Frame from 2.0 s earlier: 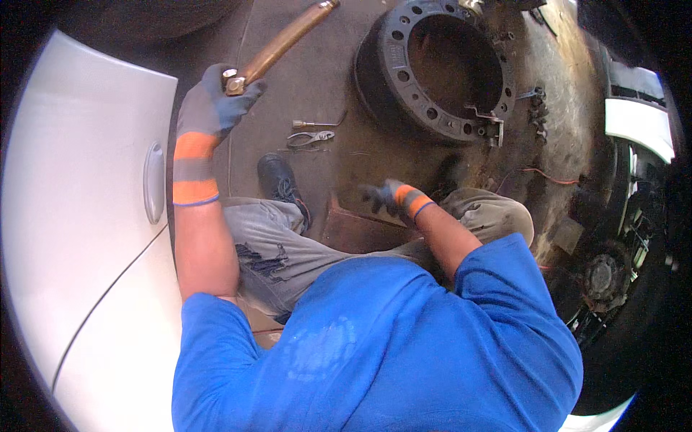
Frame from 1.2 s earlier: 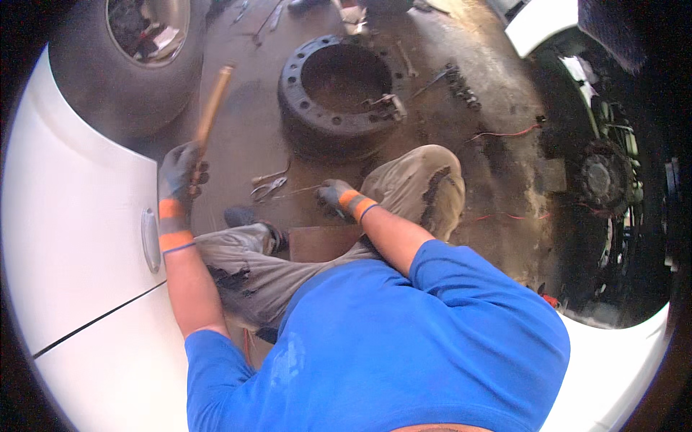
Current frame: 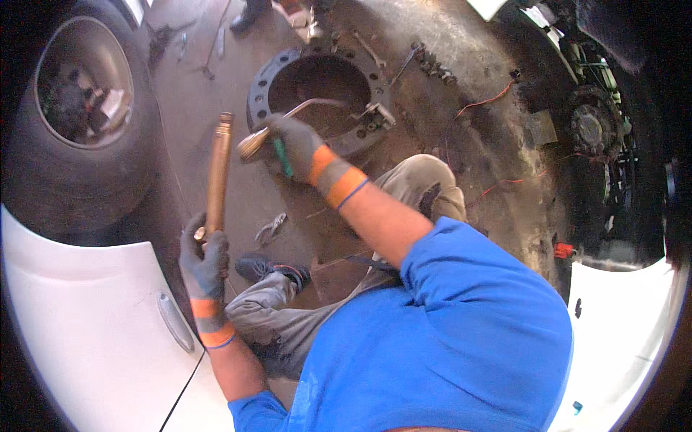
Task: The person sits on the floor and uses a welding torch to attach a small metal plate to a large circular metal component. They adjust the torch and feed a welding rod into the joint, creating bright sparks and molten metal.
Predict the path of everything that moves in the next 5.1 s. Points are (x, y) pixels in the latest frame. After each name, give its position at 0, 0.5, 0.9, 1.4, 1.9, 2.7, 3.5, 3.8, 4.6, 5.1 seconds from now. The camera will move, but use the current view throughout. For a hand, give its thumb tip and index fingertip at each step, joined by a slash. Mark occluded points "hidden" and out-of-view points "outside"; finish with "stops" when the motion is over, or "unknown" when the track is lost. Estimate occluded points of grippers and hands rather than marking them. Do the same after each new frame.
brass welding torch handle: (217, 178) (314, 157) (288, 170) (286, 166) (284, 169) (285, 172) (284, 175) (283, 170) (292, 165) (284, 166)
curved copper torch nozzle: (289, 114) (390, 65) (345, 62) (343, 59) (331, 65) (331, 67) (324, 60) (323, 65) (338, 59) (322, 53)
green lighter: (282, 157) (383, 110) (366, 110) (346, 109) (351, 115) (339, 115) (345, 122) (347, 125) (355, 133) (347, 130)
left hand: (219, 231)/(205, 214) (295, 212)/(268, 187) (281, 219)/(251, 200) (279, 220)/(247, 200) (282, 221)/(249, 202) (281, 223)/(249, 202) (277, 224)/(246, 204) (277, 223)/(246, 204) (285, 216)/(256, 196) (279, 217)/(250, 199)
right hand: (271, 119)/(258, 133) (367, 67)/(352, 71) (324, 72)/(321, 82) (322, 66)/(314, 78) (318, 86)/(307, 82) (308, 80)/(303, 81) (304, 90)/(302, 85) (309, 89)/(301, 82) (309, 89)/(309, 95) (311, 91)/(305, 86)

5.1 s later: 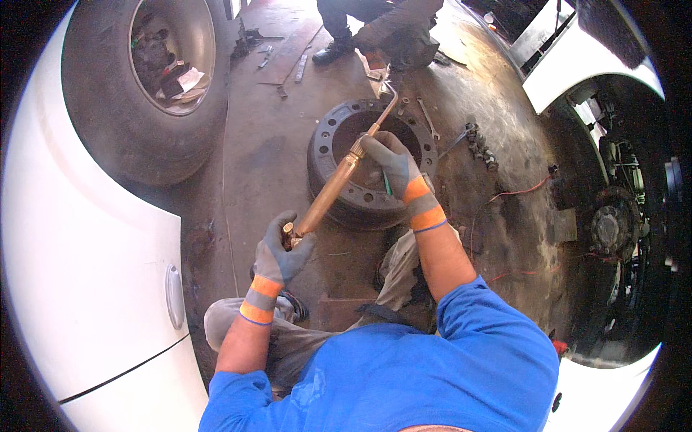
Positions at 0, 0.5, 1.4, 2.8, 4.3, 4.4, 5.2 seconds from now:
right hand: (367, 143)/(363, 137) (362, 141)/(352, 135) (357, 143)/(357, 138) (362, 138)/(354, 131) (356, 144)/(354, 134) (353, 144)/(354, 133) (355, 151)/(347, 153)

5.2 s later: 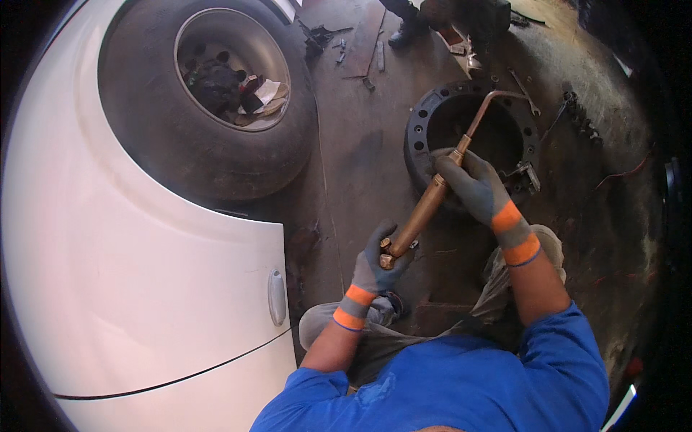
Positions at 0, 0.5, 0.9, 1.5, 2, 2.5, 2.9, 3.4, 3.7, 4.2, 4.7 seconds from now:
brass welding torch handle: (418, 217) (423, 220) (420, 217) (422, 218) (438, 231) (437, 235) (428, 232) (461, 263) (451, 235) (434, 233) (426, 219)
curved copper torch nozzle: (479, 114) (489, 119) (485, 119) (484, 115) (507, 128) (512, 161) (497, 173) (549, 187) (532, 160) (504, 144) (489, 143)
green lighter: hidden hidden hidden hidden hidden (527, 176) (531, 172) (537, 166) (529, 150) (515, 159) hidden
left hand: (410, 255)/(392, 229) (405, 262)/(397, 236) (405, 258)/(393, 231) (410, 256)/(398, 232) (416, 268)/(425, 256) (411, 270)/(410, 260) (407, 263)/(390, 241) (426, 287)/(434, 283) (420, 268)/(421, 251) (417, 273)/(408, 249) (412, 257)/(392, 235)
right hand: (443, 160)/(437, 159) (446, 164)/(440, 162) (447, 166)/(436, 167) (442, 163)/(436, 177) (446, 183)/(435, 189) (543, 120)/(517, 123) (508, 127)/(502, 144) (574, 117)/(540, 104) (555, 108)/(530, 114) (529, 100)/(511, 115) (505, 107)/(501, 127)

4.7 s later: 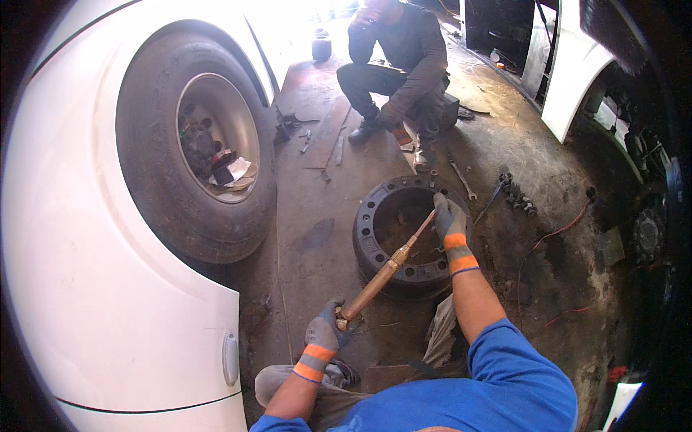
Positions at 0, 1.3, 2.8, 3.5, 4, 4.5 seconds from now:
curved copper torch nozzle: (424, 225) (436, 201) (427, 203) stops
left hand: (359, 321)/(341, 304) (369, 329)/(372, 315) (370, 320)/(364, 308) stops
right hand: (438, 195)/(435, 211) (394, 248)/(386, 262) (391, 235)/(389, 250) stops

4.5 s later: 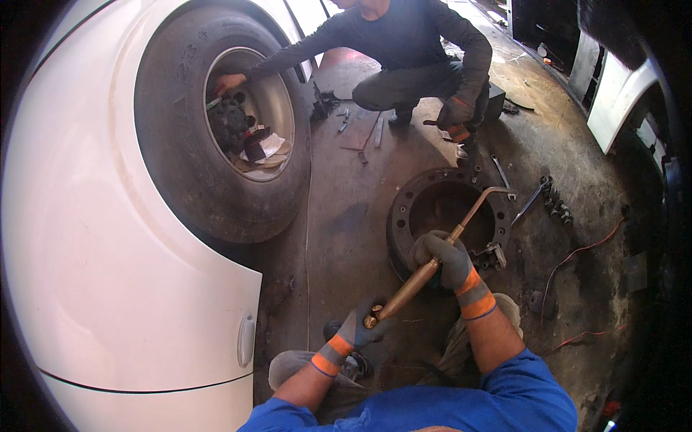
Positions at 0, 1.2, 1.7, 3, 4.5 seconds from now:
brass welding torch handle: (409, 288) (408, 288) (409, 289) (403, 278) (420, 256)
curved copper torch nozzle: (474, 208) (472, 206) (475, 206) (451, 203) (448, 207)
left hand: (394, 321)/(391, 306) (389, 323)/(390, 306) (390, 320)/(389, 302) (389, 306)/(379, 297) (390, 264)/(393, 267)
right hand: (429, 240)/(425, 254) (429, 235)/(418, 245) (430, 231)/(421, 241) (420, 222)/(418, 230) (386, 282)/(389, 273)

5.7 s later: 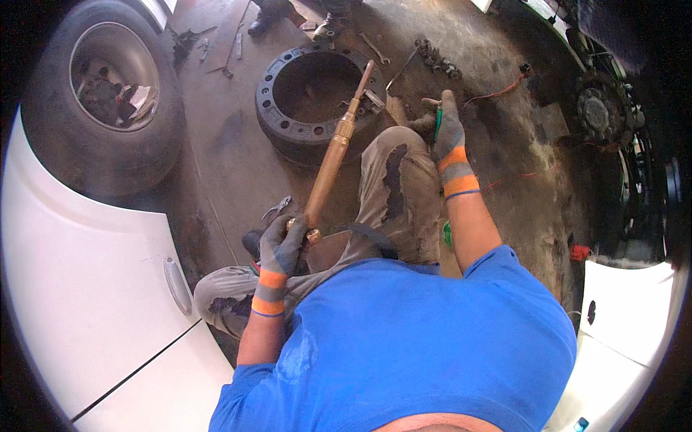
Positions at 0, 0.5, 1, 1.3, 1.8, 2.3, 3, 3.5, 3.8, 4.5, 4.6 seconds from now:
brass welding torch handle: (324, 181) (394, 198) (390, 196) (390, 193) (390, 192) (395, 189) (389, 192) (388, 192) (385, 190) (377, 172) (379, 178)
curved copper torch nozzle: (362, 83) (461, 139) (456, 124) (456, 124) (452, 126) (465, 133) (449, 119) (450, 119) (449, 115) (431, 102) (436, 105)
green lighter: (438, 122) (441, 125) (429, 124) hidden hidden hidden hidden hidden hidden (468, 110) (473, 120)
left hand: (303, 217)/(306, 218) (362, 221)/(360, 219) (358, 222)/(360, 220) (358, 218)/(355, 222) (363, 220)/(363, 205) (363, 222)/(362, 202) (357, 216)/(365, 217) (356, 224)/(356, 216) (359, 226)/(354, 204) (348, 205)/(350, 193) (344, 216)/(350, 202)
right hand: (445, 95)/(423, 103) (434, 117)/(433, 109) (414, 116)/(416, 111) (412, 112)/(414, 107) (412, 106)/(414, 105) (419, 109)/(426, 112) (412, 102)/(414, 95) (418, 99)/(415, 92) (410, 99)/(407, 89) (467, 106)/(463, 92) (464, 118)/(462, 103)

